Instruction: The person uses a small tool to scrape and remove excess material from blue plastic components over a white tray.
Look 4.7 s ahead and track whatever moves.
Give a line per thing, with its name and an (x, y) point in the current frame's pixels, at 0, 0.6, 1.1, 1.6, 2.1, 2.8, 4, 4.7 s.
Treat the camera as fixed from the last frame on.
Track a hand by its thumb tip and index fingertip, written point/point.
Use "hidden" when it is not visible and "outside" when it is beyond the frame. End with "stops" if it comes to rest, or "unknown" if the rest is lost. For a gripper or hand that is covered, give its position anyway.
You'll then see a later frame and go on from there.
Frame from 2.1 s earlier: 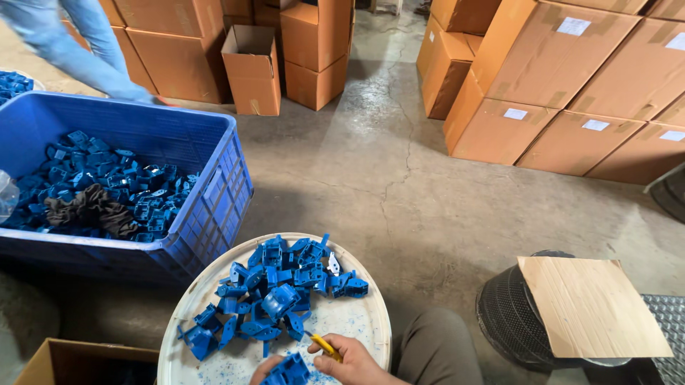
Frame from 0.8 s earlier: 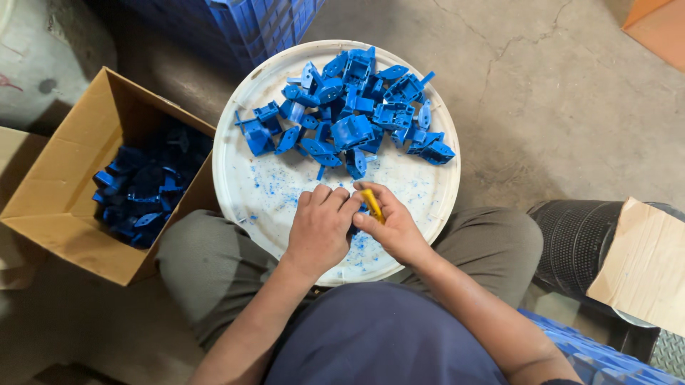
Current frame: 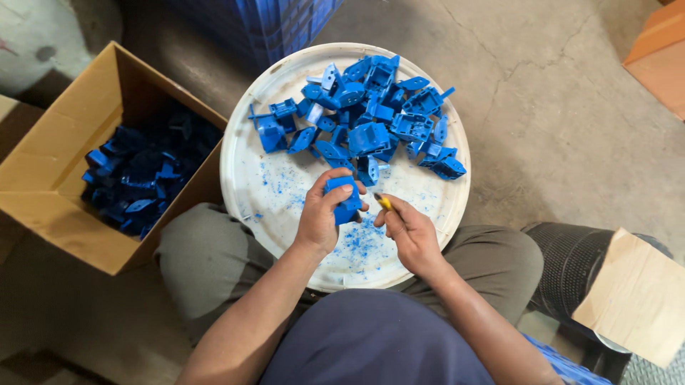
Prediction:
yellow utility knife: (384, 203) (381, 212) (375, 217) (382, 215) (386, 223) (383, 233) (386, 221) (380, 234)
blue plastic component: (342, 199) (344, 199) (348, 206) (343, 197) (357, 230) (356, 231) (353, 225) (356, 230)
left hand: (346, 189)/(348, 173) (352, 194)/(349, 182) (354, 198)/(352, 187) (348, 187)/(343, 176) (360, 205)/(363, 196) (362, 207)/(363, 202) (351, 198)/(350, 199) (357, 205)/(353, 203)
right hand: (389, 214)/(377, 199) (383, 213)/(374, 211) (375, 218)/(371, 216) (383, 220)/(375, 211) (364, 232)/(379, 223) (361, 235)/(384, 240) (360, 241)/(382, 220) (358, 243)/(380, 237)

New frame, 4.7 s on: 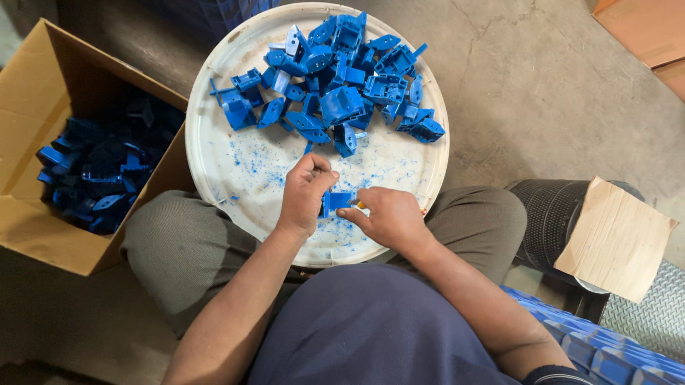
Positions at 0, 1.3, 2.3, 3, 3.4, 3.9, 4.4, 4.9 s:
yellow utility knife: (361, 203) (377, 149) (340, 181) (355, 181) (351, 183) (340, 192) (340, 193) (338, 197)
blue plastic component: (344, 139) (361, 150) (318, 191) (329, 185) (324, 188) (323, 197) stops
left hand: (334, 175)/(330, 174) (334, 161)/(325, 149) (310, 162)/(314, 166) (329, 166)/(331, 169) (315, 160)/(322, 157) (324, 163)/(324, 158) stops
right hand: (338, 215)/(361, 207) (371, 153)/(375, 140) (342, 182)/(330, 176) (328, 205)/(342, 177) (326, 210)/(338, 178) (315, 225)/(335, 190) (315, 225)/(336, 195) (315, 221)/(345, 204)

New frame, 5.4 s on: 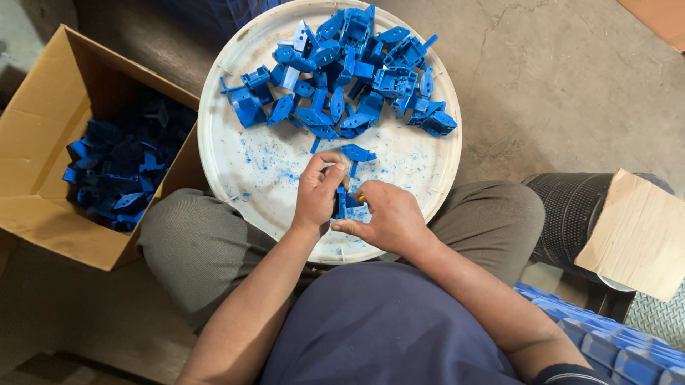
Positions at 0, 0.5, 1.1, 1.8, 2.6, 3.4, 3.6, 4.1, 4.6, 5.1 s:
yellow utility knife: (361, 198) (359, 203) (359, 203) (404, 218) hidden (363, 195) (370, 185) (368, 183) (369, 184) (364, 197)
blue plastic component: (342, 202) (343, 203) (343, 203) (323, 203) (338, 199) (342, 191) (345, 187) (347, 190) (350, 191) (341, 198)
left hand: (342, 167)/(341, 162) (346, 167)/(345, 165) (345, 168)/(344, 165) (322, 175)/(321, 171) (328, 171)/(327, 167) (334, 161)/(332, 159) (328, 158)/(343, 168) (333, 160)/(345, 177) (339, 159)/(352, 174) (334, 170)/(346, 176)
right hand: (336, 229)/(361, 201) (333, 230)/(364, 210) (332, 229)/(361, 207) (351, 227)/(355, 226) (331, 227)/(357, 222) (341, 210)/(357, 196) (351, 197)/(360, 190) (343, 213)/(368, 186) (340, 223)/(367, 187) (341, 225)/(366, 200)

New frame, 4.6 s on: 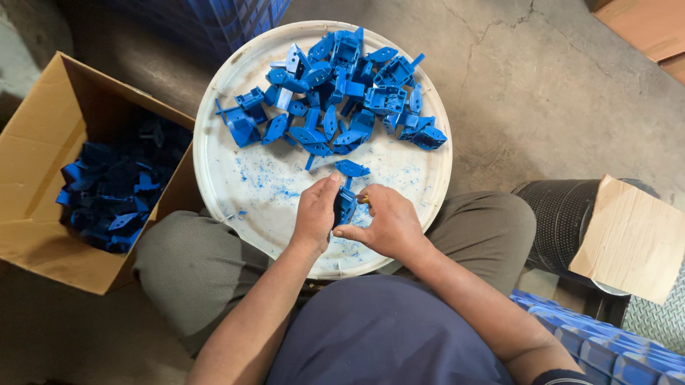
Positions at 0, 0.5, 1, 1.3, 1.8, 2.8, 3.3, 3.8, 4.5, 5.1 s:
yellow utility knife: (364, 198) (359, 211) (363, 213) (364, 219) (364, 206) (358, 206) (352, 206) (358, 204) (350, 212) (347, 216)
blue plastic component: (345, 205) (336, 213) (338, 209) (342, 211) (340, 194) (334, 196) (331, 199) (335, 199) (331, 207) (334, 209)
left hand: (334, 174)/(347, 188) (329, 186)/(341, 191) (332, 184)/(338, 202) (337, 182)/(340, 200) (326, 180)/(331, 185) (339, 188)/(335, 187) (324, 171)/(324, 185) (334, 173)/(325, 190) (323, 171)/(326, 193) (327, 173)/(330, 196)
right hand: (336, 237)/(362, 201) (337, 239)/(361, 214) (341, 241)/(365, 218) (345, 235)/(361, 222) (345, 223)/(362, 214) (340, 209)/(366, 215) (356, 207)/(348, 207) (336, 219)/(347, 202) (348, 215)/(344, 209) (344, 219)/(343, 210)

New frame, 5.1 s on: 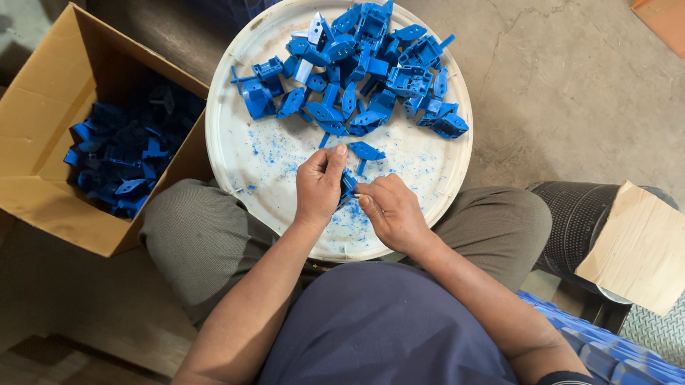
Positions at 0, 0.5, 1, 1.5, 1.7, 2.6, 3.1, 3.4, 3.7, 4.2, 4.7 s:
right hand: (358, 199)/(356, 190) (358, 200)/(358, 191) (357, 201)/(356, 191) (357, 201)/(356, 191) (357, 203)/(356, 189) (356, 204)/(355, 190) (356, 205)/(355, 191) (357, 204)/(356, 190) (357, 205)/(356, 192) (355, 207)/(354, 190) (358, 190)/(355, 173)

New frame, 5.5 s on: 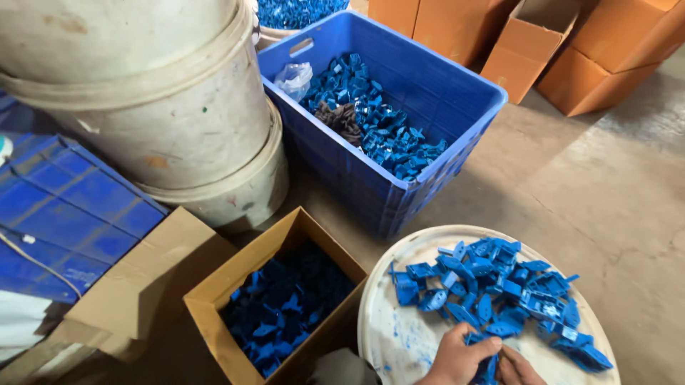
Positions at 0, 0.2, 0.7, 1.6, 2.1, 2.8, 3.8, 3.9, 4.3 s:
yellow utility knife: hidden hidden (509, 346) (497, 341) (501, 341) (500, 353) (504, 367) (505, 370) hidden
blue plastic component: (487, 361) (483, 355) (477, 339) (476, 338) (476, 341) (481, 351) (489, 352) stops
left hand: (495, 344)/(486, 343) (489, 330)/(483, 330) (476, 307)/(474, 324) (478, 310)/(475, 326) (481, 313)/(476, 328) (486, 319)/(480, 335) stops
right hand: (493, 348)/(490, 325) (491, 335)/(486, 319) (481, 364)/(495, 333) (467, 368)/(489, 338) (468, 373)/(493, 340) outside/(498, 352) (477, 381)/(505, 373) (478, 384)/(507, 374) outside/(512, 384)

